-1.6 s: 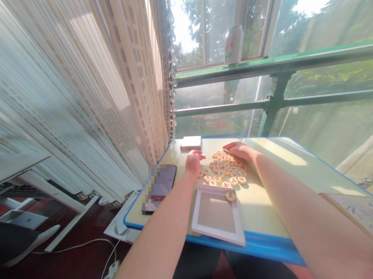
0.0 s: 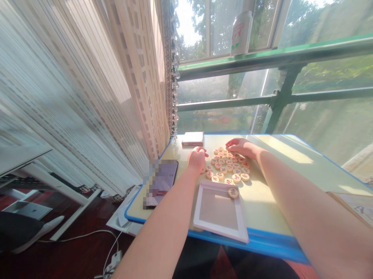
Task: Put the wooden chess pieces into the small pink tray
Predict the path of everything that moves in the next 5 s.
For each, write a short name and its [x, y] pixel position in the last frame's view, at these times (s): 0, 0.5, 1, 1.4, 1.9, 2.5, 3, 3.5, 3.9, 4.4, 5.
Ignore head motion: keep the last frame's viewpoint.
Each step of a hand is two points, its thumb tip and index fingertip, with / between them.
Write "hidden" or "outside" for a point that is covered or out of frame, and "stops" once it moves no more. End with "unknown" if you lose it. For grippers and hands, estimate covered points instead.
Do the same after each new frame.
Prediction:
round wooden chess piece with dark character: hidden hidden hidden hidden [231, 193] [230, 199] [229, 200] [228, 200] [229, 200] [232, 200] [236, 201]
left hand: [202, 152]/[206, 153] [203, 152]/[206, 153] [203, 152]/[207, 153] [203, 153]/[208, 154] [206, 153]/[209, 155] [208, 155]/[210, 158] stops
right hand: [228, 150]/[226, 147] [229, 150]/[226, 146] [229, 138]/[228, 135] [225, 134]/[222, 129] [230, 200]/[223, 195] [229, 203]/[224, 200] [235, 195]/[230, 195] [233, 200]/[227, 196] [228, 204]/[225, 201] [232, 205]/[229, 203] [235, 204]/[232, 204]

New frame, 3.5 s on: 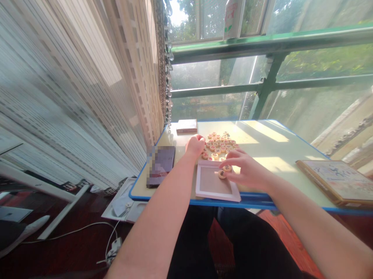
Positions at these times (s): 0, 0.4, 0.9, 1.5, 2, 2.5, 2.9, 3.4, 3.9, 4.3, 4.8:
round wooden chess piece with dark character: [222, 174] [223, 174] [225, 174] [228, 174] stops
right hand: [226, 173]/[221, 171] [223, 177]/[220, 175] [226, 177]/[223, 176] [228, 176]/[226, 176] [227, 169]/[225, 170] [229, 167]/[225, 169] [228, 168]/[223, 170] [230, 175]/[226, 176] [232, 177]/[227, 178] [231, 177]/[226, 176] [231, 173]/[226, 175]

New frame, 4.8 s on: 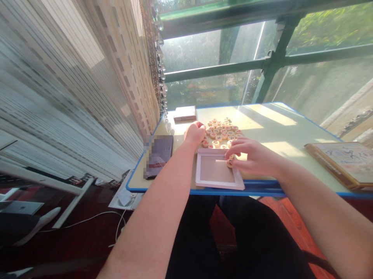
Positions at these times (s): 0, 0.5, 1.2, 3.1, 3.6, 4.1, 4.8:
right hand: [233, 161]/[227, 163] [234, 147]/[230, 149] [228, 118]/[224, 118] [222, 126]/[221, 131] [220, 127]/[218, 128] [219, 130]/[214, 129] [219, 131]/[216, 131]

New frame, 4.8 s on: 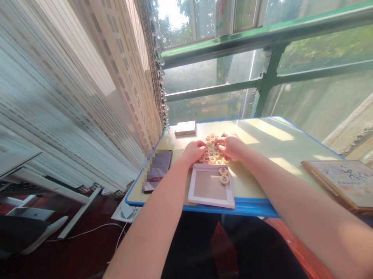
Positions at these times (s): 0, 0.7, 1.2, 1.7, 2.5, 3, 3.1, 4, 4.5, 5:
left hand: [205, 148]/[207, 148] [195, 146]/[201, 142] [197, 151]/[204, 144] [195, 152]/[204, 144] [196, 150]/[203, 144] [200, 149]/[205, 145] [198, 150]/[204, 143] [204, 146]/[205, 146] stops
right hand: [217, 145]/[214, 145] [234, 138]/[231, 136] [235, 141]/[230, 140] unknown

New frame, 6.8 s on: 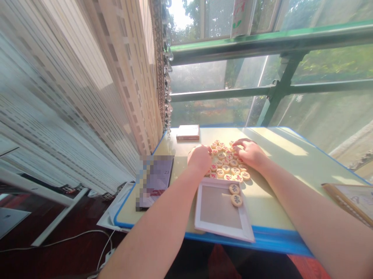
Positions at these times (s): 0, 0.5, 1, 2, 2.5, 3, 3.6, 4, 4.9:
round wooden chess piece with dark character: hidden hidden hidden [216, 169] [217, 166] [217, 166] [218, 166] [219, 167] [224, 154]
left hand: [207, 156]/[212, 154] [194, 159]/[202, 154] [196, 159]/[203, 154] [217, 164]/[217, 165] [218, 170]/[220, 170] [220, 170]/[219, 168] [220, 171]/[220, 166] [219, 173]/[218, 169] [224, 158]/[225, 154]
right hand: [236, 147]/[232, 147] [237, 155]/[230, 154] [242, 155]/[238, 152] [246, 169]/[243, 168] [240, 164]/[241, 167] [239, 161]/[239, 162] [239, 162]/[238, 162] [238, 163]/[238, 163] [229, 155]/[228, 160]

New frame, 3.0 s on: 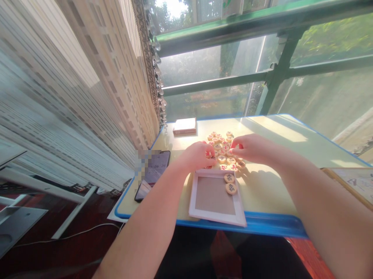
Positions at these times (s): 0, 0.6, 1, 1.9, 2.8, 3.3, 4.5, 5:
round wooden chess piece with dark character: [212, 157] [213, 158] [213, 158] [218, 145] [223, 148] [232, 165] [232, 176] [232, 176]
left hand: [214, 161]/[214, 159] [215, 162]/[215, 158] [213, 164]/[213, 160] [218, 149]/[219, 145] [222, 153]/[223, 147] [232, 171]/[232, 164] [232, 183]/[230, 174] [232, 184]/[230, 175]
right hand: [234, 151]/[234, 152] [233, 152]/[234, 152] [233, 153]/[233, 153] [222, 146]/[222, 151] [236, 142]/[232, 143] [239, 169]/[235, 164] [235, 180]/[234, 174] [236, 180]/[234, 175]

